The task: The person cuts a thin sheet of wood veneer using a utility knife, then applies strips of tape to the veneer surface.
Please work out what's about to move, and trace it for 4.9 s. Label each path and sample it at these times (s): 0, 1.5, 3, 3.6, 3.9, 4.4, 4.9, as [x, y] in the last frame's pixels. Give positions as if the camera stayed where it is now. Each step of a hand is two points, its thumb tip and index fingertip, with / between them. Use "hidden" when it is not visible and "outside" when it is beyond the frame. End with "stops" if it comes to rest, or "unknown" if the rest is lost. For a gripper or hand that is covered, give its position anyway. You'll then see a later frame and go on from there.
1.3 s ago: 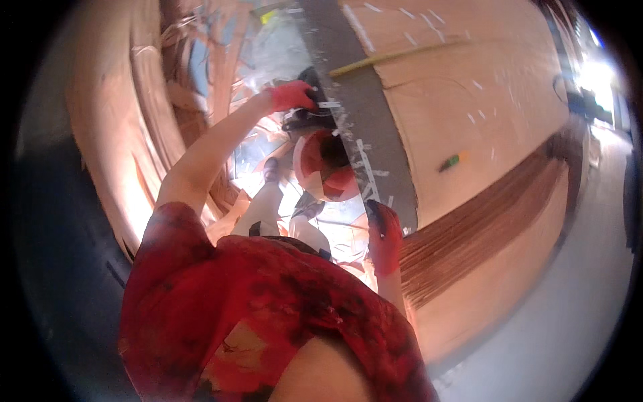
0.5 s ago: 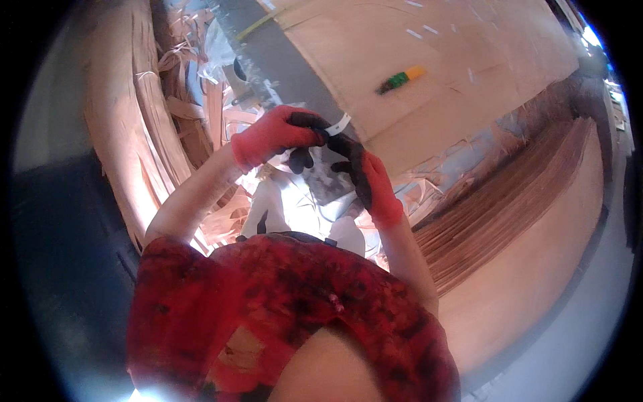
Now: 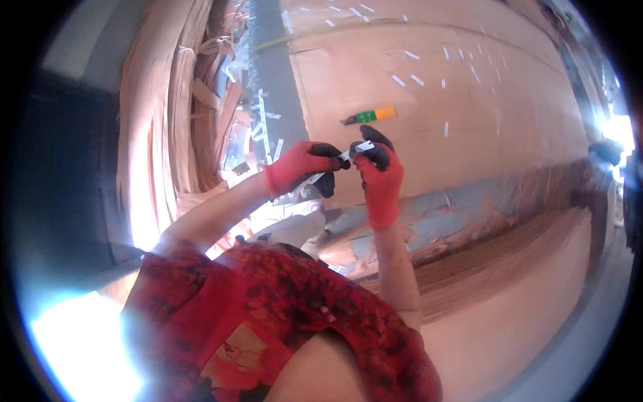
green and yellow utility knife: [369, 117] [369, 117] [369, 117] [336, 104] [394, 48] [409, 44] [409, 44]
long white tape strip: [345, 156] [298, 68] [294, 84] [297, 80] stops
thin wood veneer sheet: [367, 100] [367, 100] [344, 72] [345, 60] [345, 60] [341, 77] [342, 83]
left hand: [337, 160]/[344, 163] [301, 65]/[304, 70] [271, 84]/[273, 85] [270, 82]/[273, 81] [270, 80]/[272, 80] [272, 76]/[275, 76] [273, 73]/[274, 74]
right hand: [357, 155]/[358, 147] [297, 54]/[295, 46] [311, 38]/[300, 30] [350, 113]/[337, 99] [398, 57]/[392, 46] [350, 128]/[338, 110] [349, 129]/[340, 111]

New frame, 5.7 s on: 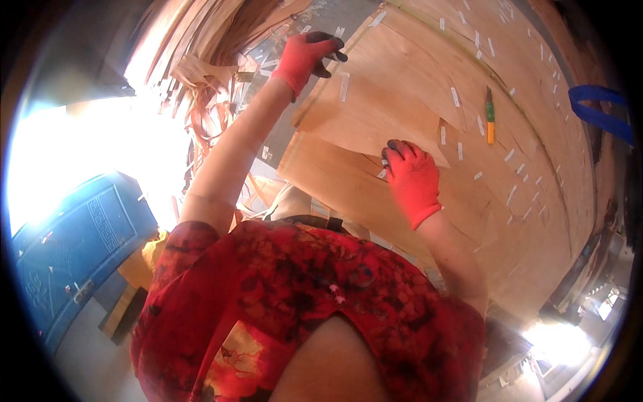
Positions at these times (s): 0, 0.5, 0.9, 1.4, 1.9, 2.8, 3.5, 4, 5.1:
long white tape strip: [337, 58] [334, 78] [335, 78] [334, 78] [319, 79] [289, 143] [304, 142] stops
thin wood veneer sheet: [385, 109] [384, 110] [385, 113] [382, 116] [382, 116] [374, 117] [384, 118] [391, 117] [388, 113]
left hand: [337, 41]/[341, 44] [330, 53]/[333, 57] [331, 54]/[335, 57] [326, 56]/[331, 58] [277, 64]/[287, 60] [283, 155]/[285, 149] [298, 151]/[297, 144] stops
right hand: [388, 163]/[389, 155] [375, 170]/[374, 167] [373, 176]/[376, 171] [348, 118]/[365, 78] unknown

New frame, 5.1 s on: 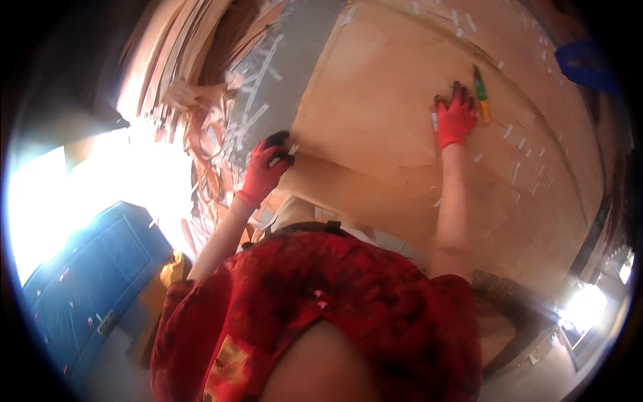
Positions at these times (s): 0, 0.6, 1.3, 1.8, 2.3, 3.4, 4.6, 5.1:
long white tape strip: [292, 151] [307, 174] [305, 191] [302, 178] [297, 140] [293, 161] [284, 176] [285, 180]
thin wood veneer sheet: [377, 109] [373, 125] stops
left hand: [289, 162]/[287, 156] [305, 179]/[301, 173] [300, 197]/[298, 190] [297, 184]/[295, 178] [300, 143]/[301, 152] [292, 156]/[298, 165] [270, 227]/[266, 220] [260, 185]/[274, 184]
right hand: [437, 99]/[457, 84] [408, 106]/[424, 81] [329, 176]/[324, 140] [332, 173]/[320, 147] [331, 173]/[319, 146] [320, 165]/[301, 151] [292, 214]/[281, 199] [293, 213]/[277, 207]

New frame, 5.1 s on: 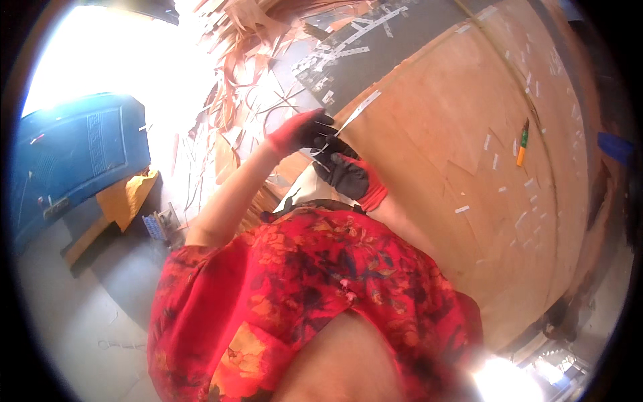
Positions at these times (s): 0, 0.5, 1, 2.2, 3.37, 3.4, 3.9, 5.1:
long white tape strip: [347, 121] [338, 130] [311, 100] [427, 173] [464, 173] [463, 173] [457, 175] hidden
left hand: [317, 114]/[328, 121] [341, 122]/[345, 127] [320, 119]/[320, 122] [425, 177]/[422, 180] [474, 173]/[468, 174] [473, 172]/[467, 174] [464, 176]/[458, 179] [483, 126]/[483, 125]
right hand: [340, 154]/[326, 142] [369, 128]/[368, 105] [377, 138]/[384, 108] [425, 207]/[439, 194] [473, 196]/[486, 185] [473, 195]/[486, 183] [459, 190]/[463, 171] [512, 138]/[527, 131]

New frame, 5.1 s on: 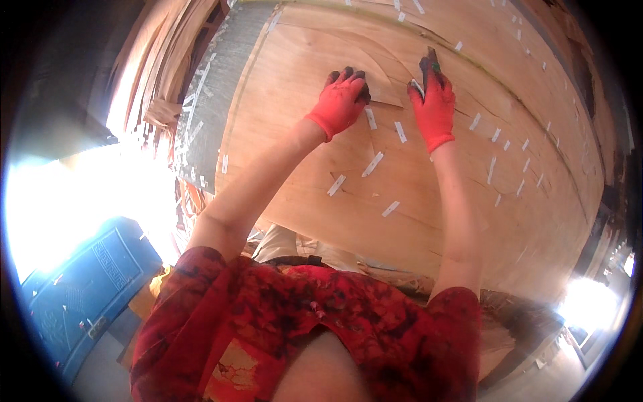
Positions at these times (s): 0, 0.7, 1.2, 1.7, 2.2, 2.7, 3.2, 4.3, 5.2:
green and yellow utility knife: [433, 60] [433, 60] [433, 60] [433, 60] [433, 60] [433, 60] [433, 60] [434, 67] [374, 74]
long white tape strip: hidden [397, 100] [390, 108] [373, 106] [380, 92] [353, 46] hidden hidden hidden
left hand: [362, 101]/[362, 99] [399, 101]/[396, 106] [391, 109]/[392, 117] [373, 103]/[370, 109] [371, 92]/[373, 99] [338, 69]/[337, 47] [344, 69]/[351, 49] [355, 65]/[355, 50] [325, 21]/[321, 6]
right hand: [411, 86]/[423, 63] [416, 116]/[426, 90] [406, 120]/[402, 95] [405, 122]/[395, 103] [382, 92]/[392, 68] [355, 42]/[361, 28] [363, 42]/[368, 20] [431, 64]/[431, 60] [364, 80]/[374, 75]

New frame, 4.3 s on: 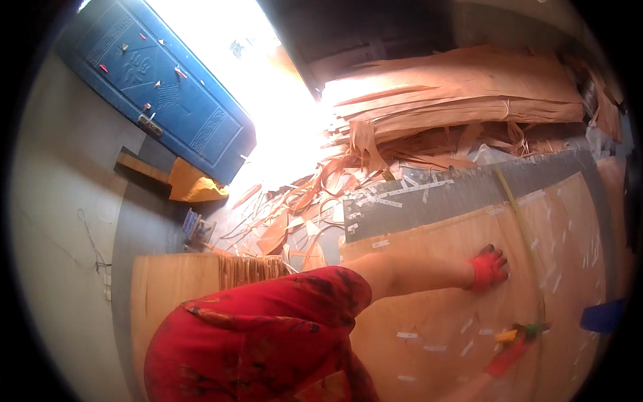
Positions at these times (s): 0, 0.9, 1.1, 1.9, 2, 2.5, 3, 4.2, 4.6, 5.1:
green and yellow utility knife: [522, 333] [497, 305] [498, 306] [498, 301] [499, 300] [524, 292] [516, 267] outside outside [438, 319]
triangular veneer scrap: hidden hidden hidden [497, 181] [485, 171] [475, 250] [461, 274] hidden hidden hidden
left hand: [494, 286]/[503, 277] [512, 243]/[521, 230] [509, 247]/[512, 238] [489, 155]/[494, 152] [485, 150]/[492, 148] [510, 227]/[515, 223] [494, 219]/[505, 209] [470, 263]/[486, 241] [472, 265]/[485, 245] [362, 159]/[372, 152]
right hand: [523, 329]/[525, 326] [488, 301]/[495, 304] [488, 299]/[495, 303] [490, 294]/[497, 298] [490, 293]/[497, 297] [525, 280]/[521, 278] [508, 257]/[506, 260] outside outside [444, 316]/[450, 314]

